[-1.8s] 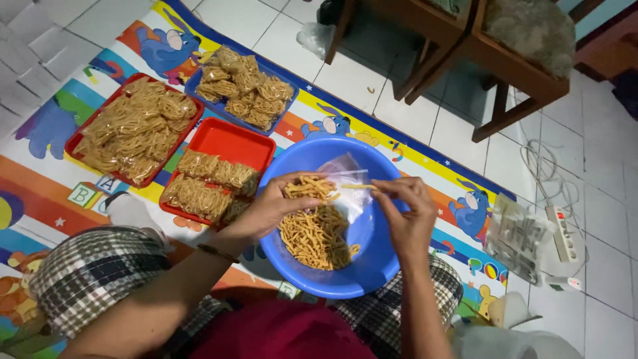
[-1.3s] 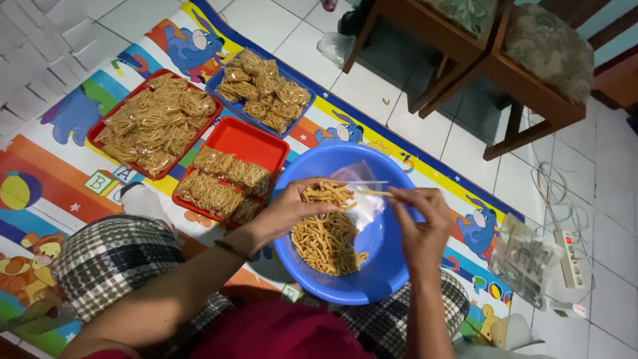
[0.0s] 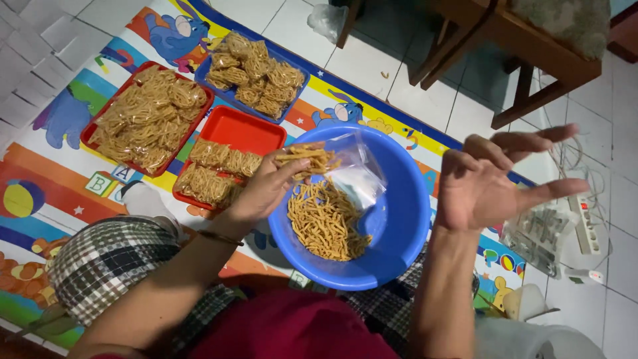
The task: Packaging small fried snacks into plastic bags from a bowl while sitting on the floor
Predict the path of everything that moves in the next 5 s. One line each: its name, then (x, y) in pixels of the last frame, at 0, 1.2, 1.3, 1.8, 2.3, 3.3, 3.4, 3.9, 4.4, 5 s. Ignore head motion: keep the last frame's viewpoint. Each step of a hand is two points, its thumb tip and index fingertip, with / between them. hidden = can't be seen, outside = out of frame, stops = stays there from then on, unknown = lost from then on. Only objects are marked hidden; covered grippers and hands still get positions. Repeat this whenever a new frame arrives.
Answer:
clear plastic bag of fried snack sticks: (312, 160) (312, 158) (312, 156) (312, 147) (315, 147) (318, 151) (317, 152) (317, 152) (316, 148) (318, 144)
fried snack stick: hidden hidden hidden hidden hidden hidden hidden hidden (613, 220) (378, 123)
left hand: (306, 165)/(317, 151) (309, 158)/(314, 145) (310, 158)/(314, 146) (306, 148)/(311, 139) (308, 149)/(310, 141) (310, 151)/(314, 144) (311, 152)/(313, 144) (309, 151)/(313, 143) (311, 151)/(316, 141) (320, 157)/(323, 132)
right hand: (593, 187)/(569, 132) (325, 181)/(331, 180) (328, 180)/(330, 180) (414, 135)/(412, 117) unknown

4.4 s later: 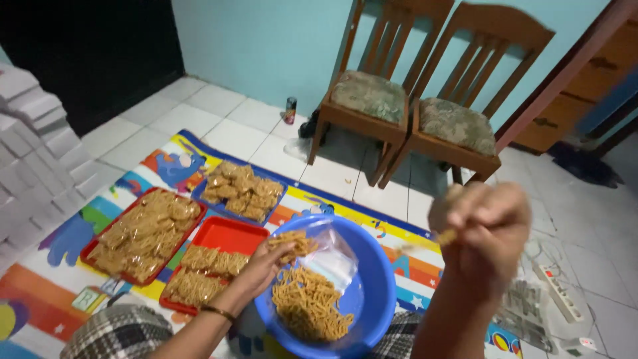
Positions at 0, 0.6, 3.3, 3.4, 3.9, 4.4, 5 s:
fried snack stick: (431, 242) (336, 218) hidden hidden hidden hidden hidden
left hand: (291, 247)/(295, 239) (297, 248)/(298, 229) (297, 245)/(297, 228) (299, 246)/(299, 227) (300, 249)/(302, 234) (304, 251)/(306, 238) (310, 261)/(315, 242)
right hand: (461, 233)/(474, 223) (347, 219)/(351, 214) outside/(421, 244) (430, 330)/(430, 213) (343, 238)/(321, 224) (337, 248)/(314, 230) (325, 250)/(309, 232)

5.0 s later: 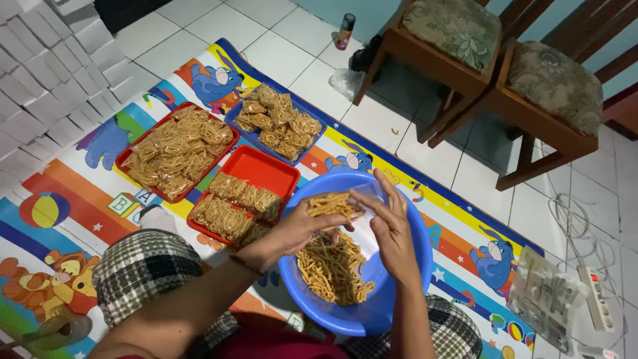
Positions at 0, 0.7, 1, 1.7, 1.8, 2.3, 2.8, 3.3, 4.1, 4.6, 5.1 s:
clear plastic bag of fried snack sticks: (335, 206) (333, 208) (336, 198) (334, 208) (338, 210) (340, 211) (338, 221) (343, 218) (344, 220) (341, 231) (334, 225)
fried snack stick: hidden hidden hidden hidden hidden (397, 209) (356, 219) hidden hidden hidden hidden
left hand: (345, 219)/(352, 198) (315, 178)/(341, 206) (321, 182)/(338, 178) (327, 201)/(336, 189) (327, 200)/(337, 190) (340, 218)/(344, 195) (344, 228)/(349, 208) (346, 221)/(351, 202) (343, 221)/(352, 207) (334, 244)/(349, 220) (331, 239)/(339, 223)
right hand: (368, 214)/(352, 189) (352, 216)/(343, 208) (367, 219)/(370, 212) (329, 227)/(338, 214) (349, 226)/(347, 222) (410, 222)/(414, 217) (362, 220)/(374, 216) (372, 213)/(384, 216) (376, 217)/(364, 209) (362, 240)/(364, 215) (374, 220)/(379, 194)

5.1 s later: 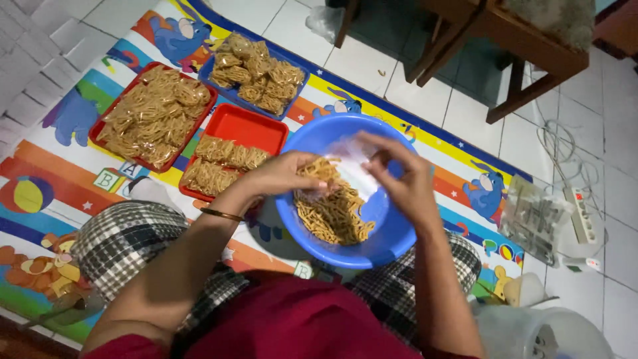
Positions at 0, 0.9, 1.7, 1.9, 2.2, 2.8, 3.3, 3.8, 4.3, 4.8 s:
clear plastic bag of fried snack sticks: (319, 176) (313, 166) (325, 175) (319, 170) (316, 168) (322, 173) (326, 173) (322, 170) (322, 172) (331, 157)
fried snack stick: hidden hidden (376, 131) (377, 156) hidden hidden hidden hidden hidden hidden
fried snack stick: hidden hidden hidden hidden hidden (378, 127) (330, 149) hidden hidden hidden
left hand: (317, 190)/(324, 172) (316, 186)/(320, 154) (324, 198)/(332, 167) (322, 188)/(329, 160) (319, 188)/(325, 159) (324, 195)/(332, 168) (325, 199)/(333, 169) (328, 199)/(334, 172) (332, 197)/(336, 175) (321, 165)/(325, 151)
right hand: (359, 164)/(362, 135) (348, 185)/(345, 180) (390, 126)/(397, 121) (386, 141)/(389, 131) (344, 201)/(342, 196) (388, 126)/(390, 116) (338, 149)/(335, 128) (338, 138)/(330, 130) (341, 150)/(326, 134) (356, 151)/(362, 128)

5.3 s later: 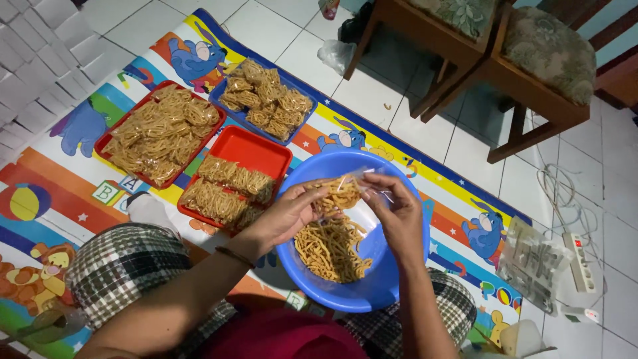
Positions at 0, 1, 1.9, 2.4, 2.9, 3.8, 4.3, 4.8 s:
clear plastic bag of fried snack sticks: (337, 193) (324, 191) (336, 210) (340, 211) (340, 210) (324, 197) (326, 204) (329, 217)
fried snack stick: hidden hidden (385, 174) (343, 196) hidden hidden hidden hidden
fried snack stick: hidden hidden hidden hidden hidden hidden (371, 186) (363, 202)
left hand: (328, 188)/(340, 180) (328, 202)/(329, 184) (336, 226)/(343, 200) (339, 232)/(346, 212) (336, 227)/(343, 210) (327, 198)/(331, 192) (327, 196)/(336, 196) (334, 197)/(346, 204)
right hand: (360, 195)/(367, 176) (339, 241)/(340, 237) (403, 177)/(409, 168) (360, 195)/(360, 188) (368, 188)/(355, 188) (365, 219)/(364, 215) (385, 192)/(383, 187) (378, 189)/(373, 189)

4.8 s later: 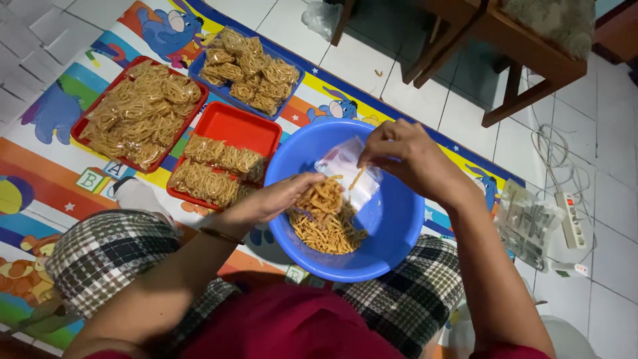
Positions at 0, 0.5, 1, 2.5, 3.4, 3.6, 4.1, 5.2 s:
fried snack stick: (356, 178) (357, 174) (359, 185) (342, 199) hidden hidden hidden hidden
left hand: (325, 175)/(339, 181) (322, 223)/(335, 197) (322, 224)/(335, 199) (320, 219)/(333, 191) (320, 214)/(332, 190) (322, 211)/(334, 186) (322, 213)/(334, 189) (313, 167)/(330, 172)
right hand: (372, 164)/(366, 165) (377, 158)/(371, 164) (376, 171)/(366, 177) (351, 197)/(355, 195) (355, 190)/(353, 192) (343, 213)/(346, 189) (344, 200)/(352, 191) (361, 196)/(356, 193)

